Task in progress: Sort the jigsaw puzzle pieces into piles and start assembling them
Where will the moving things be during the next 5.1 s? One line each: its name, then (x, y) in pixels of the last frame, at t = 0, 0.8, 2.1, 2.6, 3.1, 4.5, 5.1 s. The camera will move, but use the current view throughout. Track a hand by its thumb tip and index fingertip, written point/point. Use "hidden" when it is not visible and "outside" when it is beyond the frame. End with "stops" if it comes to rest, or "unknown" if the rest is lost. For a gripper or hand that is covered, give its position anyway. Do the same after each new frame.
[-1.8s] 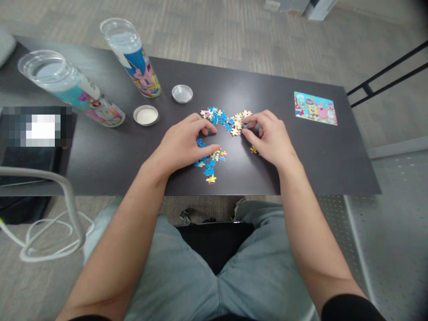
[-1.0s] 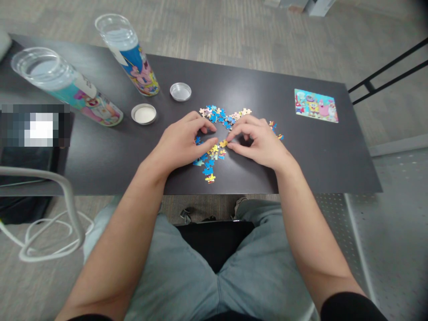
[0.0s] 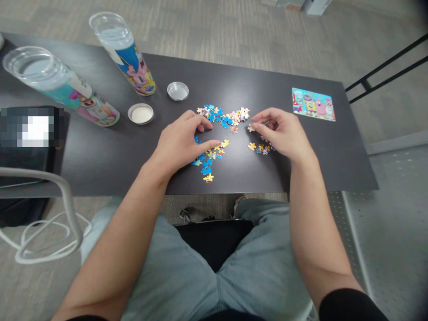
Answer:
cream-backed puzzle piece: hidden (245, 111) (246, 113) (257, 116) hidden hidden hidden
left hand: (218, 145)/(209, 132) (213, 142)/(211, 132) (213, 141)/(210, 132) (214, 141)/(210, 133) (214, 142)/(209, 132) (210, 133)/(209, 131) (228, 158)/(232, 145)
right hand: (251, 127)/(250, 123) (254, 134)/(255, 133) (245, 118)/(247, 120) (256, 116)/(255, 111) (248, 113)/(246, 109) (231, 126)/(236, 125) (245, 122)/(241, 116)

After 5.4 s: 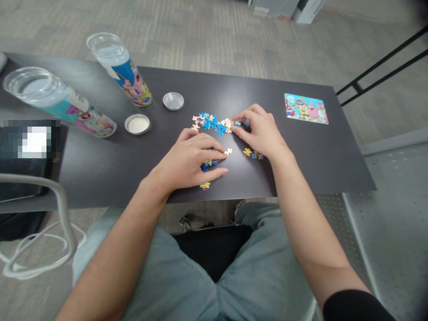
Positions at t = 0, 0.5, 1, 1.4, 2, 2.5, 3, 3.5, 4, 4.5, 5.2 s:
yellow puzzle piece with cream back: (228, 152) (223, 158) stops
blue puzzle piece: hidden hidden hidden hidden (211, 132) (212, 148) stops
blue puzzle piece: hidden hidden hidden hidden hidden hidden (228, 127) (228, 125) (247, 123) (246, 123) hidden
left hand: (227, 171)/(226, 163) (225, 161)/(221, 163) (215, 146)/(212, 150) (223, 161)/(227, 152) (207, 135)/(208, 139) (207, 146)/(208, 144) (211, 150)/(205, 148) (207, 147)/(202, 147) (206, 145)/(203, 146) stops
right hand: (234, 129)/(229, 123) (235, 127)/(231, 123) (226, 132)/(229, 128) (234, 128)/(233, 125) (227, 135)/(226, 134) (233, 131)/(230, 130) (231, 132)/(230, 129) (228, 127)/(226, 126) (253, 124)/(246, 120) (234, 128)/(228, 122) (236, 126)/(236, 125)

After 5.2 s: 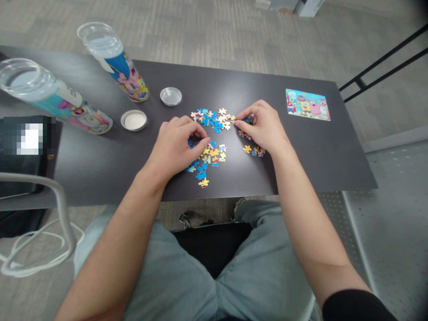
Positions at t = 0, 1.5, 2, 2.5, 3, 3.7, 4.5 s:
red puzzle piece: hidden (214, 128) (193, 125) (176, 151) stops
cream-backed puzzle piece: hidden hidden (231, 137) (230, 135) (240, 126) hidden hidden
left hand: (205, 140)/(203, 142) (214, 132)/(209, 134) (192, 124)/(188, 130) (178, 148)/(169, 150) (179, 144)/(170, 143) (185, 130)/(177, 130) (184, 131)/(183, 131)
right hand: (236, 123)/(236, 121) (210, 131)/(214, 121) (230, 127)/(231, 119) (232, 142)/(231, 135) (249, 125)/(242, 125) (235, 136)/(233, 135) (231, 125)/(227, 120)

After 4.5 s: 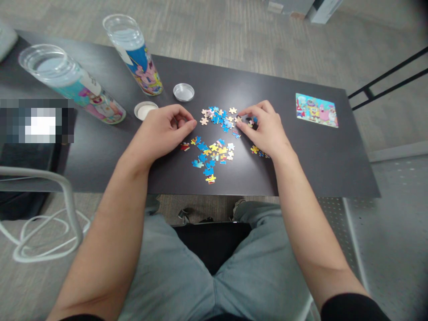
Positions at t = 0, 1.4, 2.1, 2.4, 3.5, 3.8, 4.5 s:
cream face-down puzzle piece: (233, 111) (233, 110) (243, 109) stops
right hand: (239, 124)/(236, 119) (235, 126)/(225, 116) (244, 124)/(240, 107) (237, 134)/(236, 113) (230, 130)/(229, 128) (232, 131)/(233, 129) (237, 129)/(239, 126)

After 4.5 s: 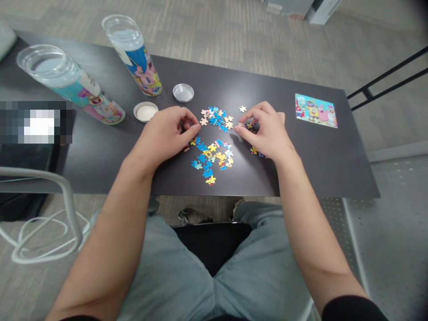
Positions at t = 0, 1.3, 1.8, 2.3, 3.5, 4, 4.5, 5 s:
blue puzzle piece: hidden hidden hidden hidden hidden hidden (221, 121) (231, 120)
left hand: (198, 130)/(199, 128) (206, 132)/(207, 130) (206, 133)/(206, 130) (201, 126)/(202, 125) stops
right hand: (237, 129)/(239, 126) (227, 143)/(226, 142) (232, 137)/(226, 135) (220, 142)/(210, 135) (231, 139)/(225, 116) (229, 144)/(223, 136) (221, 146)/(218, 128) (231, 137)/(229, 124)

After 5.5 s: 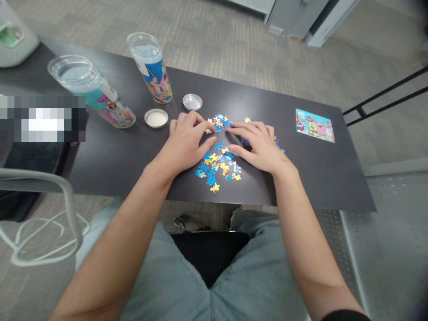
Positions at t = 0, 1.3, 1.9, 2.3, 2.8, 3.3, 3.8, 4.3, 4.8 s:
dark puzzle piece with cream back: hidden hidden (219, 131) (227, 134) (236, 136) hidden hidden hidden hidden
blue puzzle piece with cream back: hidden hidden hidden (208, 130) (208, 129) (208, 133) (206, 139) hidden hidden
left hand: (210, 138)/(213, 133) (207, 139)/(210, 131) (214, 141)/(218, 137) (208, 143)/(207, 145) (205, 134)/(206, 128) (206, 137)/(208, 133) (202, 140)/(211, 141) (211, 142)/(221, 133) (212, 137)/(228, 129)
right hand: (226, 147)/(223, 133) (226, 146)/(221, 135) (223, 148)/(220, 134) (230, 138)/(225, 132) (239, 137)/(237, 136) (233, 131)/(230, 126) (227, 129)/(226, 127) (233, 135)/(226, 132) (234, 142)/(223, 135)

